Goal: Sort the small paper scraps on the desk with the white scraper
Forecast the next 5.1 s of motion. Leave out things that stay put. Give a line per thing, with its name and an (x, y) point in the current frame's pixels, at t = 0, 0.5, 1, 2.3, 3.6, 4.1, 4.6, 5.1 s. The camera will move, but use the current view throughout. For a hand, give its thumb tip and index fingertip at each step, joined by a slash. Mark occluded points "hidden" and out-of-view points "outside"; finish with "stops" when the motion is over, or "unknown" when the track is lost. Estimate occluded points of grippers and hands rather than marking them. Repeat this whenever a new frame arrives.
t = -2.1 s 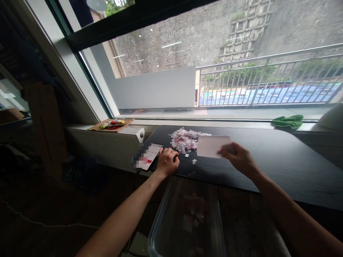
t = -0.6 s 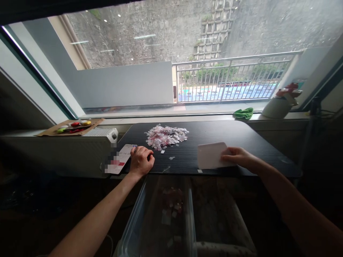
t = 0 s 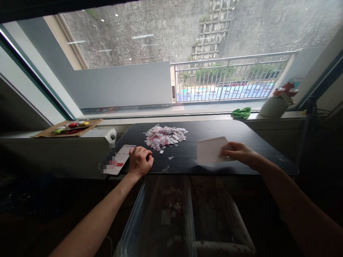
white plastic scraper: (212, 151) (175, 138) (177, 147) (218, 153) (183, 153) (176, 143) stops
right hand: (219, 152)/(219, 150) (181, 142)/(183, 141) (185, 148)/(186, 147) (226, 156)/(224, 153) (190, 157)/(191, 154) (181, 145)/(182, 144) (182, 146)/(184, 146) (185, 147)/(187, 146)

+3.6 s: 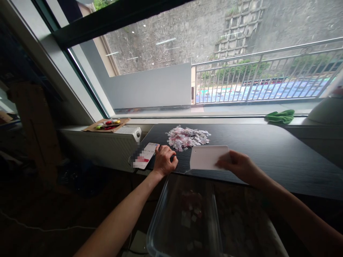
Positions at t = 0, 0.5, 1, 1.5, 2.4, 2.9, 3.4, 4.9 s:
white plastic scraper: (208, 157) (200, 145) (202, 144) (203, 145) (206, 150) (207, 152) (207, 157) (202, 154)
left hand: (175, 157)/(176, 157) (175, 157)/(176, 156) (175, 157)/(177, 157) (177, 159)/(178, 157) (176, 158)/(178, 157) (177, 158)/(178, 157) (176, 158)/(177, 157) (178, 173)/(181, 172)
right hand: (217, 162)/(218, 159) (205, 148)/(207, 148) (207, 149)/(209, 149) (210, 150)/(212, 150) (212, 154)/(213, 151) (215, 156)/(215, 153) (214, 161)/(213, 157) (209, 158)/(209, 156)

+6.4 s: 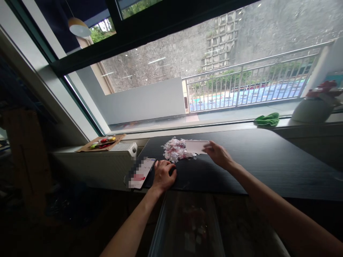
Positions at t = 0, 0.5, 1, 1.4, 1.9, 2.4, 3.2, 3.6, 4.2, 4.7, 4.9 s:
white plastic scraper: (197, 147) (214, 152) (212, 152) (217, 156) (224, 157) (228, 162) (236, 167) (231, 170) (231, 169) (237, 172) (241, 167)
pile of small paper scraps: (177, 149) (184, 151) stops
small white paper scrap: hidden hidden hidden (203, 169) (210, 174) (210, 173) (208, 178) (210, 181) (212, 183) (217, 186) (223, 179)
left hand: (175, 170)/(176, 168) (174, 170)/(176, 171) (174, 171)/(176, 171) (174, 171)/(176, 171) (174, 171)/(176, 171) (174, 171)/(176, 171) (174, 170)/(176, 171) (205, 187)/(210, 183) (207, 188)/(211, 185) (207, 189)/(211, 182) (209, 186)/(211, 180)
right hand: (206, 150)/(205, 149) (222, 156)/(221, 155) (221, 155)/(220, 154) (227, 160)/(225, 158) (234, 161)/(233, 159) (239, 166)/(236, 164) (248, 171)/(247, 171) (242, 173)/(241, 172) (243, 172)/(243, 173) (250, 177)/(250, 178) (254, 170)/(254, 169)

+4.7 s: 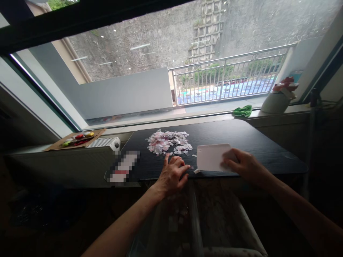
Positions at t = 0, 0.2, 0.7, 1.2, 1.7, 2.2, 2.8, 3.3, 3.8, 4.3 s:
white plastic scraper: (214, 158) (217, 153) (220, 146) (212, 144) (222, 151) (222, 161) (207, 151) (221, 163) (191, 156) (190, 159)
small white paper scrap: (197, 171) (202, 165) (205, 165) (205, 165) (209, 167) (209, 175) hidden hidden hidden hidden
left hand: (188, 175)/(192, 168) (190, 173)/(192, 167) (181, 164)/(182, 163) (180, 164)/(181, 163) (180, 165)/(181, 164) (180, 165)/(181, 165) (179, 165)/(182, 165) (164, 164)/(167, 163) stops
right hand: (224, 160)/(224, 161) (227, 155)/(227, 154) (227, 148)/(226, 147) (221, 147)/(220, 144) (232, 153)/(232, 151) (230, 164)/(229, 161) (215, 154)/(214, 151) (231, 166)/(231, 163) (199, 158)/(198, 156) (199, 161)/(198, 158)

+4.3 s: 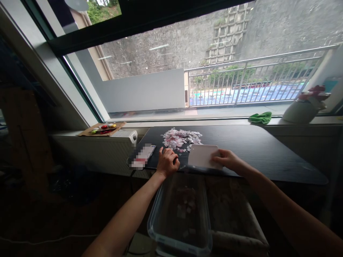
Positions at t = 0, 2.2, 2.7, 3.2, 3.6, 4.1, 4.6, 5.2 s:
white plastic scraper: (203, 156) (207, 156) (207, 156) (205, 150) (198, 146) (210, 153) (228, 154) (231, 159)
left hand: (177, 159)/(178, 159) (130, 159)/(139, 157) (136, 152)/(144, 147) (153, 153)/(162, 151) (170, 155)/(176, 153) (171, 158)/(175, 156) stops
right hand: (212, 159)/(211, 157) (214, 156)/(212, 158) (213, 157)/(212, 157) (210, 153)/(210, 153) (203, 148)/(204, 147) (217, 155)/(218, 154) (237, 158)/(237, 156) (241, 161)/(239, 159)

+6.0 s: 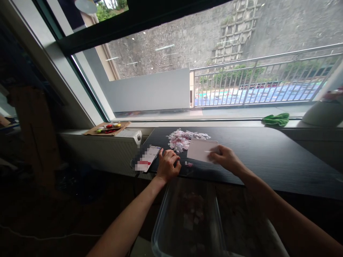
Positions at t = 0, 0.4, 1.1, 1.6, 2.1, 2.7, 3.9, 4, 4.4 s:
white plastic scraper: (203, 151) (203, 151) (227, 158) (243, 165) (248, 171) (242, 166) (201, 159) (204, 159) (201, 161)
small pink paper scrap: (189, 164) (190, 164) (190, 164) (190, 164) (190, 164) (190, 164) (189, 174) (190, 173) hidden
left hand: (178, 161)/(181, 161) (181, 165)/(184, 162) (183, 167)/(187, 164) (202, 176)/(207, 175) (194, 166)/(197, 165) (176, 160)/(178, 160) stops
right hand: (209, 155)/(210, 154) (210, 155)/(211, 155) (236, 162)/(237, 161) (253, 170)/(252, 166) (260, 175)/(256, 170) (255, 172)/(253, 167) (209, 162)/(207, 160) (211, 162)/(210, 159) (209, 163)/(207, 160)

